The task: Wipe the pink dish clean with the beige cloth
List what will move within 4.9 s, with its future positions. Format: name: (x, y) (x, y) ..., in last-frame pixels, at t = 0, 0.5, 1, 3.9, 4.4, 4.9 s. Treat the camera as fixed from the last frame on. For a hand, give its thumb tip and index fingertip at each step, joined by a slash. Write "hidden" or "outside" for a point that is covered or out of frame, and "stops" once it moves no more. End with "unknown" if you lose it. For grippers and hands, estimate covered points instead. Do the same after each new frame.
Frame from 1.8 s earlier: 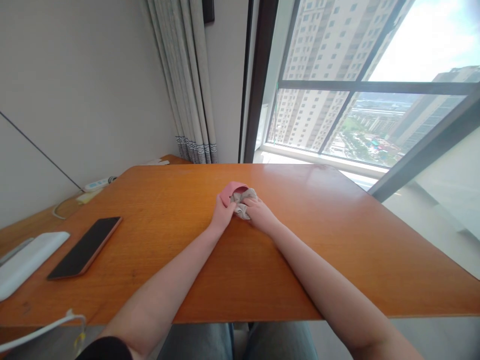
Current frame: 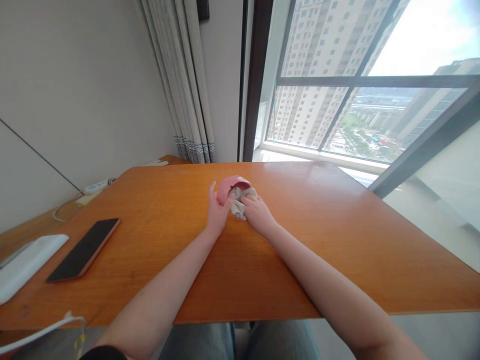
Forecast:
pink dish: (233, 190) (232, 192) (235, 193) (237, 202) (239, 210) (243, 210)
beige cloth: (241, 202) (239, 204) (238, 205) (248, 192) (245, 196) (249, 195)
left hand: (233, 197)/(217, 184) (231, 195)/(220, 185) (229, 192)/(227, 187) (230, 191)/(234, 185) (234, 193)/(240, 189) (236, 195)/(236, 191)
right hand: (239, 209)/(236, 210) (240, 210)/(239, 214) (240, 208)/(238, 212) (247, 195)/(247, 186) (246, 197)/(244, 191) (248, 196)/(244, 194)

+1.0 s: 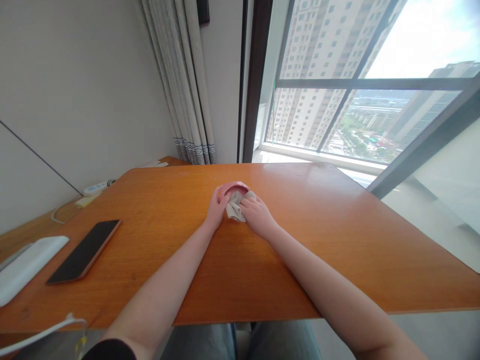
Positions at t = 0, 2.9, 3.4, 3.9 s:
pink dish: (235, 193) (239, 202) (240, 210) (244, 210)
beige cloth: (239, 205) (249, 192) (246, 196) (250, 195)
left hand: (231, 193)/(228, 187) (231, 192)/(235, 186) (236, 194)/(241, 189) (237, 195)/(237, 192)
right hand: (241, 209)/(239, 212) (248, 195)/(248, 186) (247, 197)/(245, 191) (249, 197)/(245, 195)

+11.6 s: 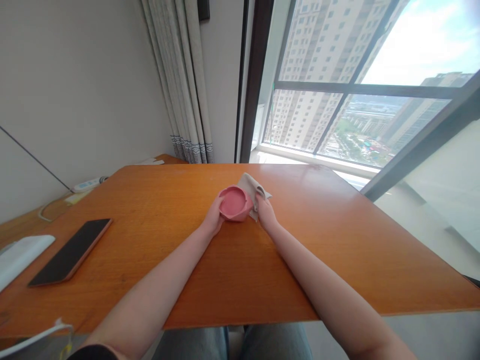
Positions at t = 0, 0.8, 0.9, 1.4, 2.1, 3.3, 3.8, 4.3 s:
pink dish: (235, 204) (241, 206) (238, 207) (235, 206) (235, 206) (234, 200) (227, 198) (239, 202)
beige cloth: (254, 192) (256, 192) (253, 194) (250, 197) (250, 197) (249, 204) (245, 205) (239, 223)
left hand: (226, 195)/(229, 193) (234, 199)/(231, 196) (230, 195)/(231, 196) (226, 196)/(223, 198) (226, 194)/(228, 193) (223, 194)/(225, 190) (216, 192)/(218, 189) (230, 193)/(235, 191)
right hand: (254, 192)/(248, 190) (254, 191)/(248, 190) (253, 191)/(246, 190) (248, 193)/(241, 189) (249, 192)/(241, 190) (251, 191)/(243, 190) (247, 195)/(240, 196) (248, 195)/(247, 186)

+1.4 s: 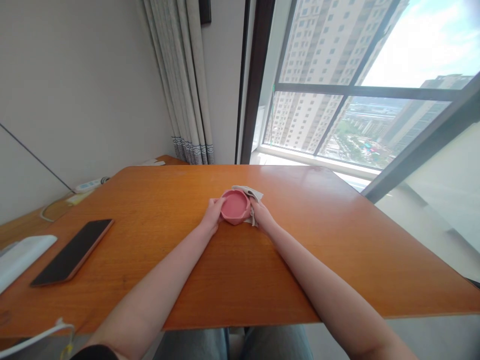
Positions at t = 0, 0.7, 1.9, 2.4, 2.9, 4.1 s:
pink dish: (235, 207) (236, 207) (235, 201) (228, 199) (240, 203) hidden
beige cloth: (251, 198) (251, 198) (250, 206) (246, 206) (240, 224) (234, 216)
left hand: (227, 197)/(224, 199) (227, 195)/(229, 194) (224, 195)/(226, 191) (217, 192)/(219, 190) (231, 194)/(236, 192) (240, 223)/(247, 218)

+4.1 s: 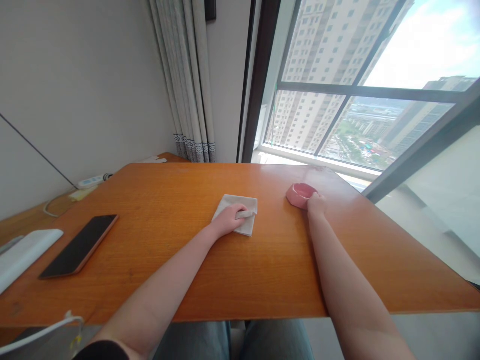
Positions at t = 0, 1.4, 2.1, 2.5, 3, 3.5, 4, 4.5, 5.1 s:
beige cloth: (237, 214) (231, 208) (227, 211) (228, 205) (229, 209) (226, 212) (236, 205) (230, 205) (225, 205)
left hand: (243, 221)/(250, 216) (213, 205)/(212, 197) (199, 196)/(198, 197) (207, 196)/(209, 189) (220, 207)/(223, 199) (206, 203)/(201, 198) (209, 208)/(204, 199) (200, 207)/(198, 196) (193, 197)/(192, 187)

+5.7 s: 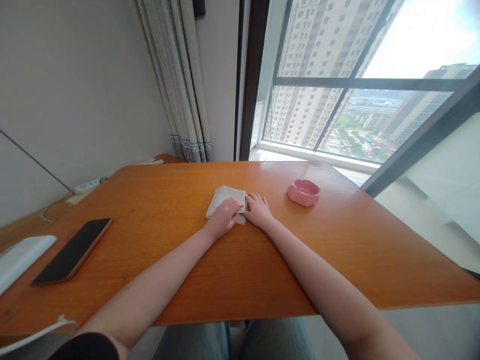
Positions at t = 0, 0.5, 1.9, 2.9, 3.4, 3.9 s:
beige cloth: (227, 203) (231, 206) (333, 228) stops
left hand: (236, 214)/(243, 211) (237, 212)/(239, 203) (227, 212)/(229, 203) stops
right hand: (242, 209)/(243, 196) (256, 199)/(254, 186) (321, 232)/(321, 227) (228, 210)/(221, 202) (248, 195)/(241, 188) (291, 195)/(296, 197)

